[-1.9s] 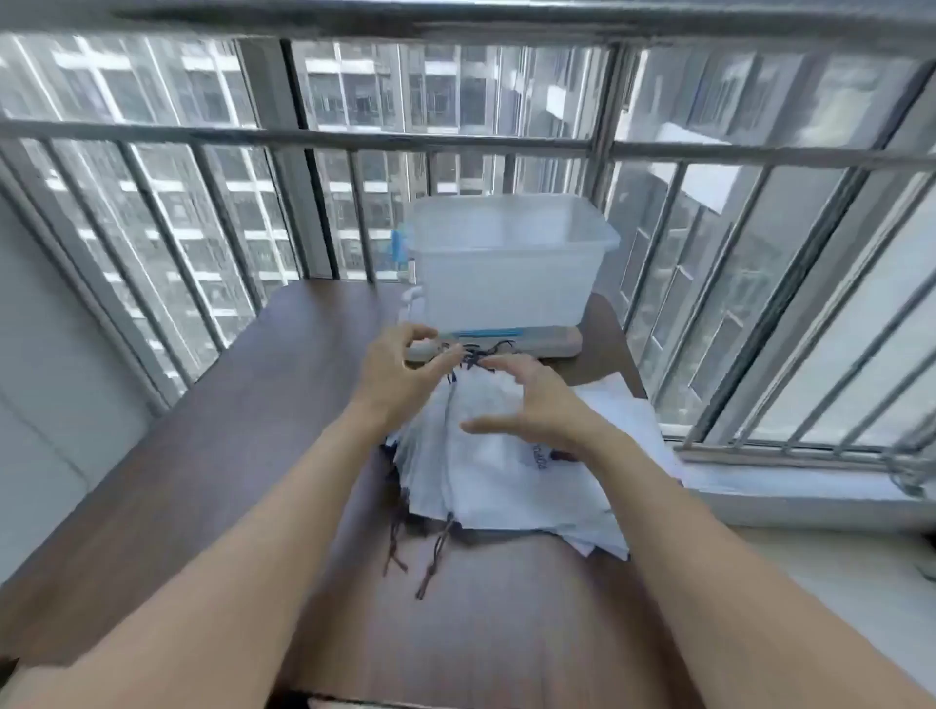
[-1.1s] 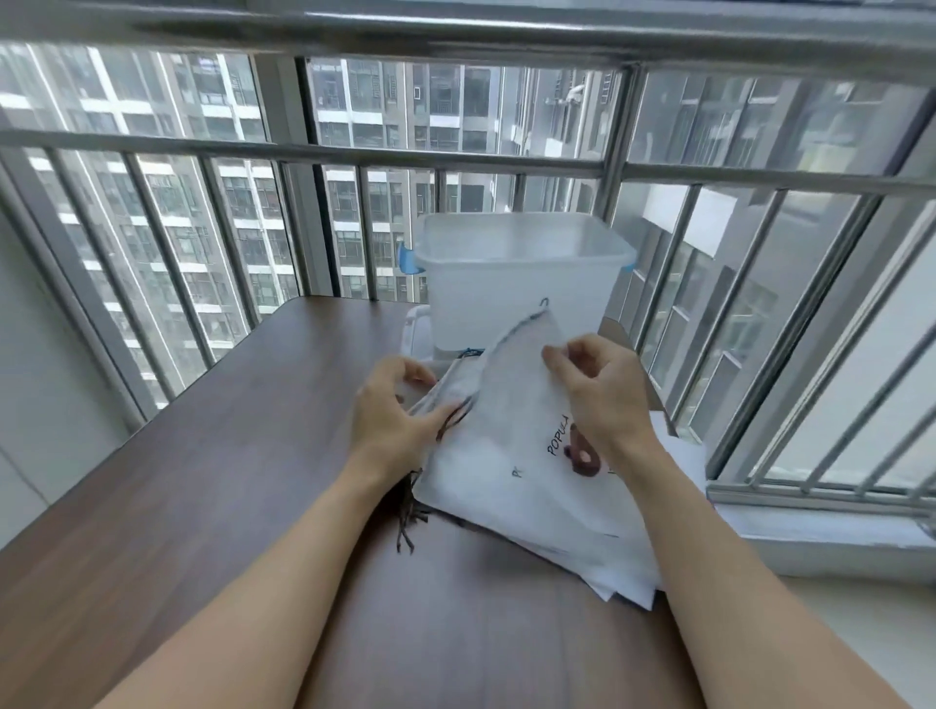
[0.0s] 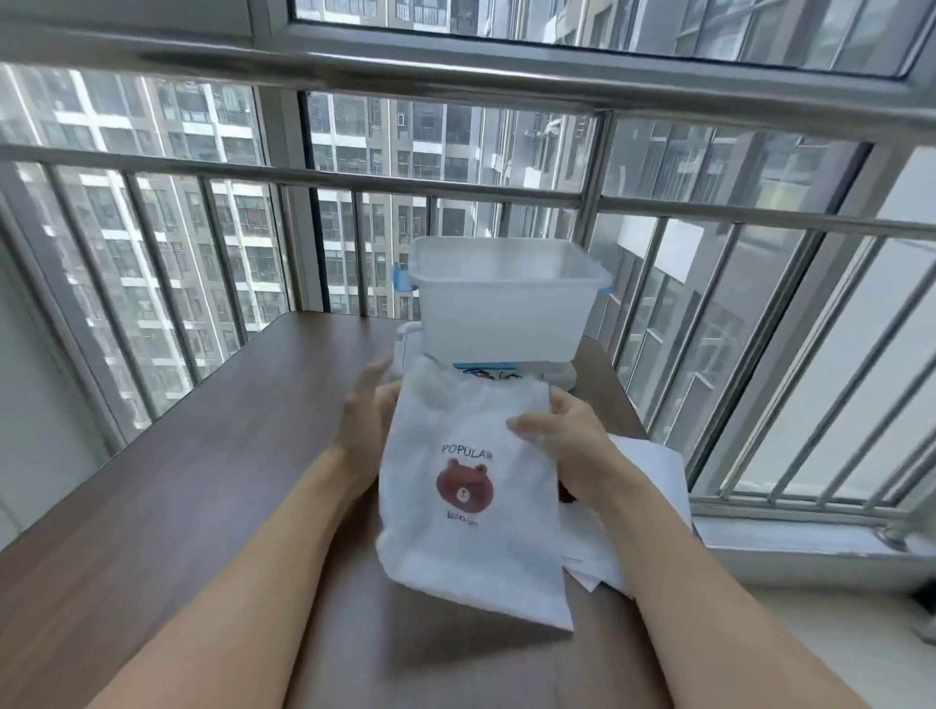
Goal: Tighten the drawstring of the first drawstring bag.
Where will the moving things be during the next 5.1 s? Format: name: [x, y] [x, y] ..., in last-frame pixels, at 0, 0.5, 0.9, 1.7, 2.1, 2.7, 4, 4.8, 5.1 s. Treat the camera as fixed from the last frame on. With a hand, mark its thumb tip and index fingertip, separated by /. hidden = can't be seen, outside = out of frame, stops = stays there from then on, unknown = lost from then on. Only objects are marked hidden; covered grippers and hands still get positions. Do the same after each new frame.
white drawstring bag with bear print: [471, 490] [466, 532] [469, 538] [488, 563] [486, 596] [500, 620] [494, 607] [498, 599] [488, 569]
left hand: [408, 357]/[455, 397] [427, 368]/[440, 377] [347, 372]/[345, 381] [435, 364]/[438, 385] [502, 389]/[506, 422] [523, 415]/[512, 440] [463, 365]/[481, 391] [441, 362]/[452, 370] [374, 365]/[391, 371]
right hand: [510, 427]/[511, 403] [561, 368]/[527, 382] [602, 389]/[589, 404] [519, 384]/[526, 401] [509, 364]/[498, 404] [486, 385]/[486, 425] [494, 382]/[495, 434] [546, 378]/[552, 384] [571, 390]/[568, 395]

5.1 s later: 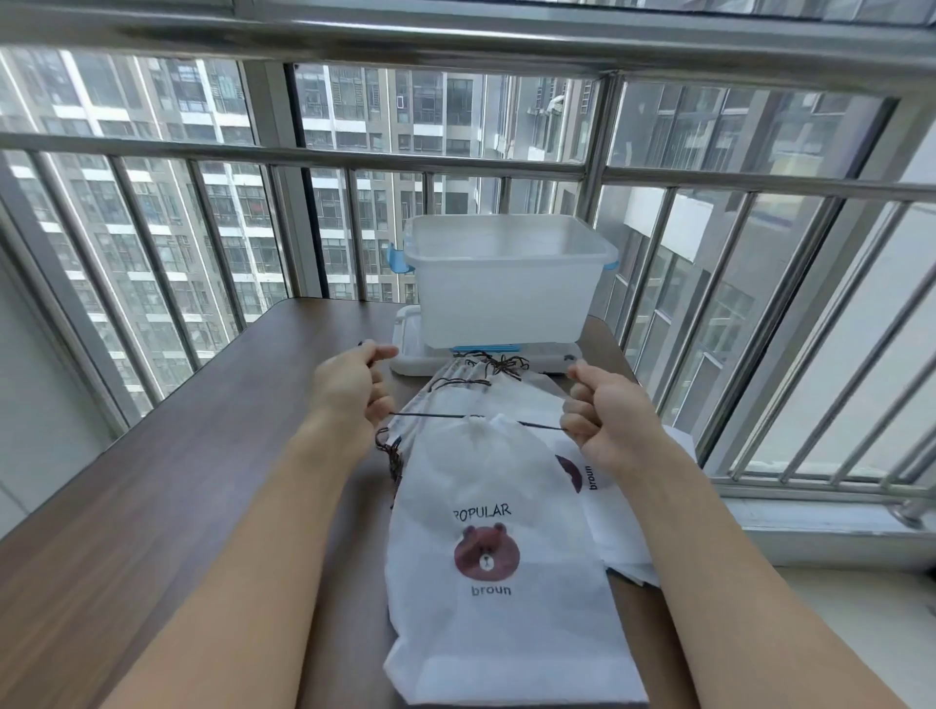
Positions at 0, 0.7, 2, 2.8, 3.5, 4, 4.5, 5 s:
white drawstring bag with bear print: [493, 556] [491, 556] [516, 563] [534, 567] [531, 562] [535, 568] [532, 571] [534, 555]
left hand: [370, 349]/[388, 355] [477, 405]/[456, 434] [492, 382]/[514, 395] [500, 401]/[502, 436] [496, 391]/[504, 394] [511, 400]/[523, 414] [497, 389]/[510, 417] [475, 382]/[495, 393]
right hand: [576, 370]/[574, 375] [510, 411]/[552, 435] [510, 405]/[525, 428] [509, 398]/[500, 396] [531, 373]/[519, 366] [523, 397]/[505, 388] [520, 390]/[505, 382] [514, 404]/[511, 410]

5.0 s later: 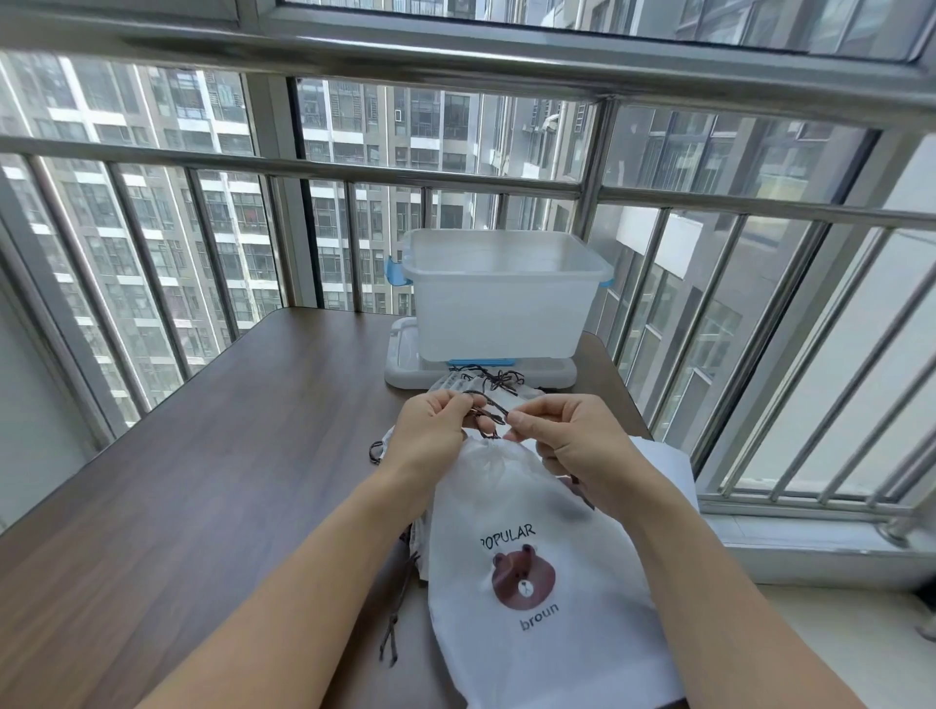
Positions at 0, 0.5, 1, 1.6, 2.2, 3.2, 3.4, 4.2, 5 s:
white drawstring bag with bear print: [529, 575] [527, 574] [528, 576] [534, 571] [548, 569] [552, 560] [549, 566] [538, 566] [541, 571]
left hand: [472, 397]/[492, 408] [454, 385]/[475, 403] [444, 380]/[465, 401] [512, 409]/[492, 412] [503, 406]/[501, 413] [506, 409]/[505, 410] [511, 418]/[514, 410] [503, 409]/[510, 407] [500, 412]/[509, 413]

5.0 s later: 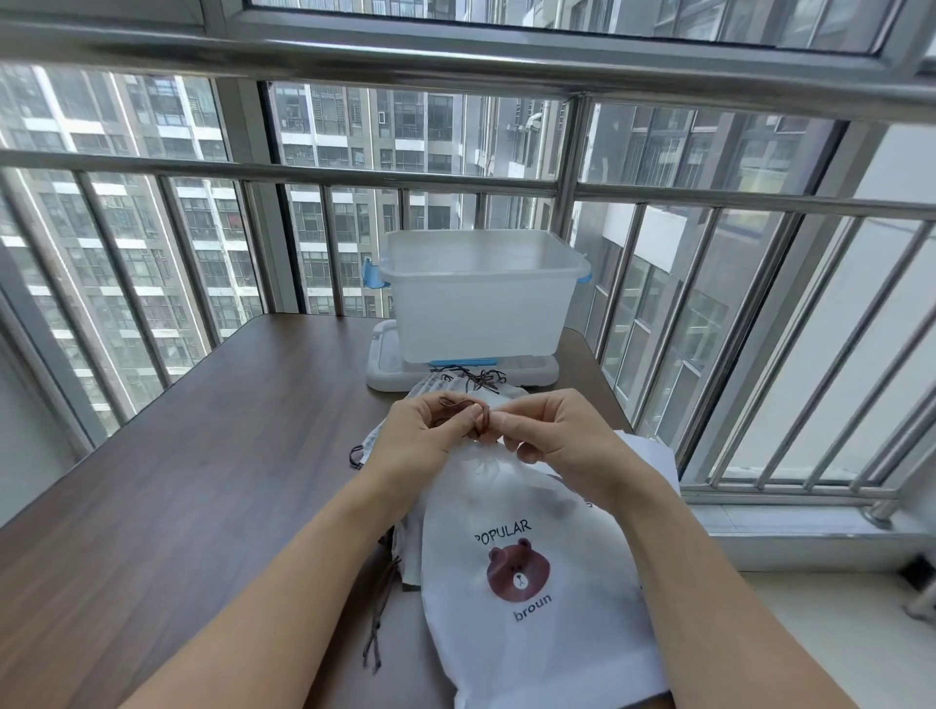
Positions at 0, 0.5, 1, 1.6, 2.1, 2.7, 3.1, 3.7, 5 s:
white drawstring bag with bear print: [522, 569] [531, 569] [535, 571] [541, 589] [524, 585] [524, 587] [515, 590] [484, 565] [483, 563]
left hand: [478, 412]/[487, 412] [481, 414]/[488, 412] [485, 417]/[493, 410] [487, 417]/[492, 411] [493, 422]/[498, 412] [496, 426]/[503, 415] [489, 427]/[483, 412] [482, 412]/[479, 400] [480, 409]/[492, 411]
right hand: [494, 418]/[480, 427] [477, 429]/[478, 424] [487, 426]/[481, 425] [491, 428]/[508, 445] [516, 402]/[497, 394] [491, 408]/[482, 423] [484, 442]/[481, 437] [500, 395]/[497, 410] [487, 400]/[489, 420]

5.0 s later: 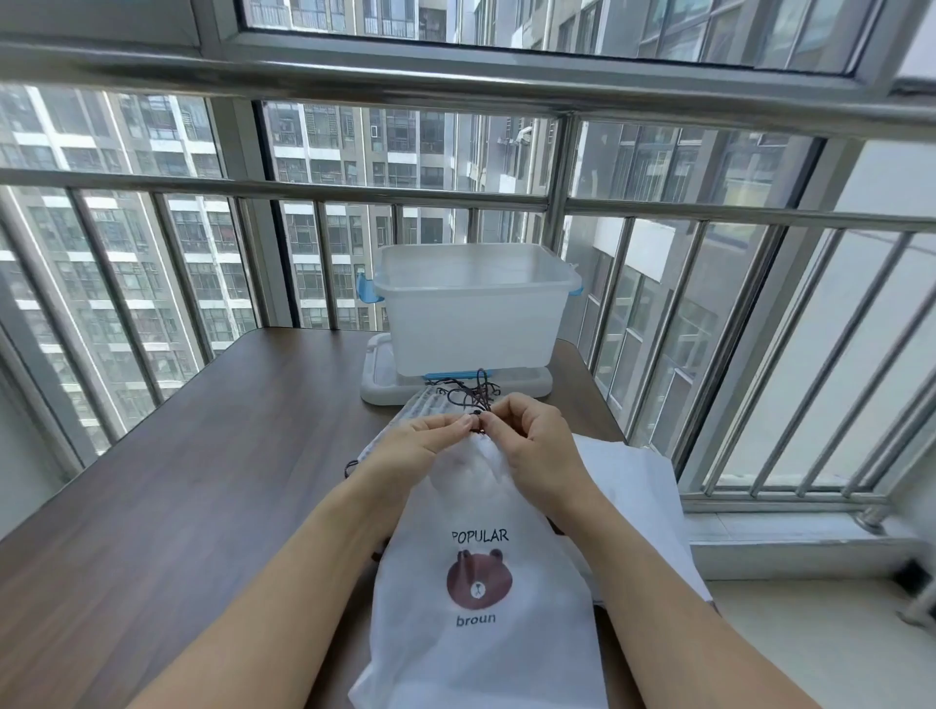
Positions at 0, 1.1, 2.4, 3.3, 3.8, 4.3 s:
white drawstring bag with bear print: [480, 577] [479, 590] [489, 585] [480, 592] [514, 588] [492, 595]
left hand: [475, 422]/[487, 425] [480, 427]/[488, 426] [473, 433]/[475, 407] [465, 434]/[483, 430] [464, 431]/[469, 453] [468, 429]/[479, 438]
right hand: [481, 413]/[484, 433] [483, 426]/[477, 448] [480, 422]/[478, 435] [471, 437]/[474, 452] [479, 432]/[475, 425] [487, 427]/[479, 450]

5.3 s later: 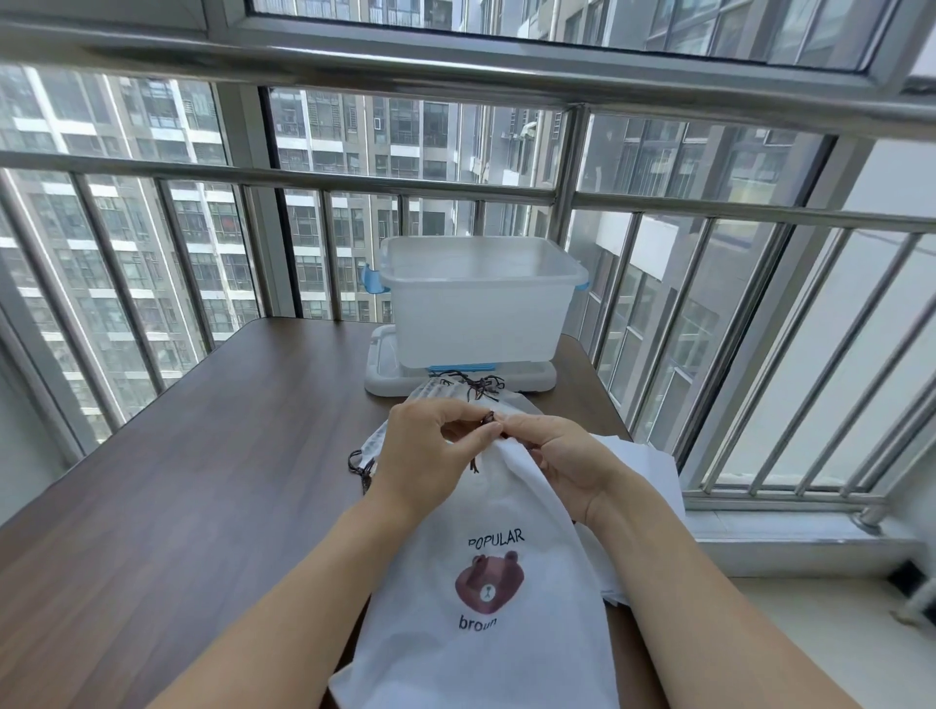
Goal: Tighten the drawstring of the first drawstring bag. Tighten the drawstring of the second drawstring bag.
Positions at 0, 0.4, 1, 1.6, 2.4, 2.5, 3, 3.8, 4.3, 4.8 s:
white drawstring bag with bear print: [488, 580] [488, 578] [479, 568] [476, 556] [475, 490] [463, 452] [242, 431] [236, 453] stops
white drawstring bag with bear print: [597, 553] [597, 553] [597, 553] [597, 553] [597, 553] [597, 553] [597, 553] [474, 410] [502, 552] [477, 538]
left hand: [497, 425]/[497, 412] [476, 415]/[488, 413] [459, 405]/[456, 428] [423, 406]/[416, 419] [450, 407]/[437, 439] [422, 382]/[419, 417] [200, 374]/[212, 379] [366, 354]/[429, 375] [440, 416]/[434, 388] [340, 368]/[365, 381]
right hand: [488, 427]/[472, 438] [498, 421]/[477, 423] [495, 418]/[487, 426] [531, 401]/[524, 414] [525, 378]/[515, 385] [499, 391]/[504, 383] [440, 499]/[468, 414] [516, 412]/[535, 429] [533, 376]/[511, 407] [595, 374]/[611, 413]

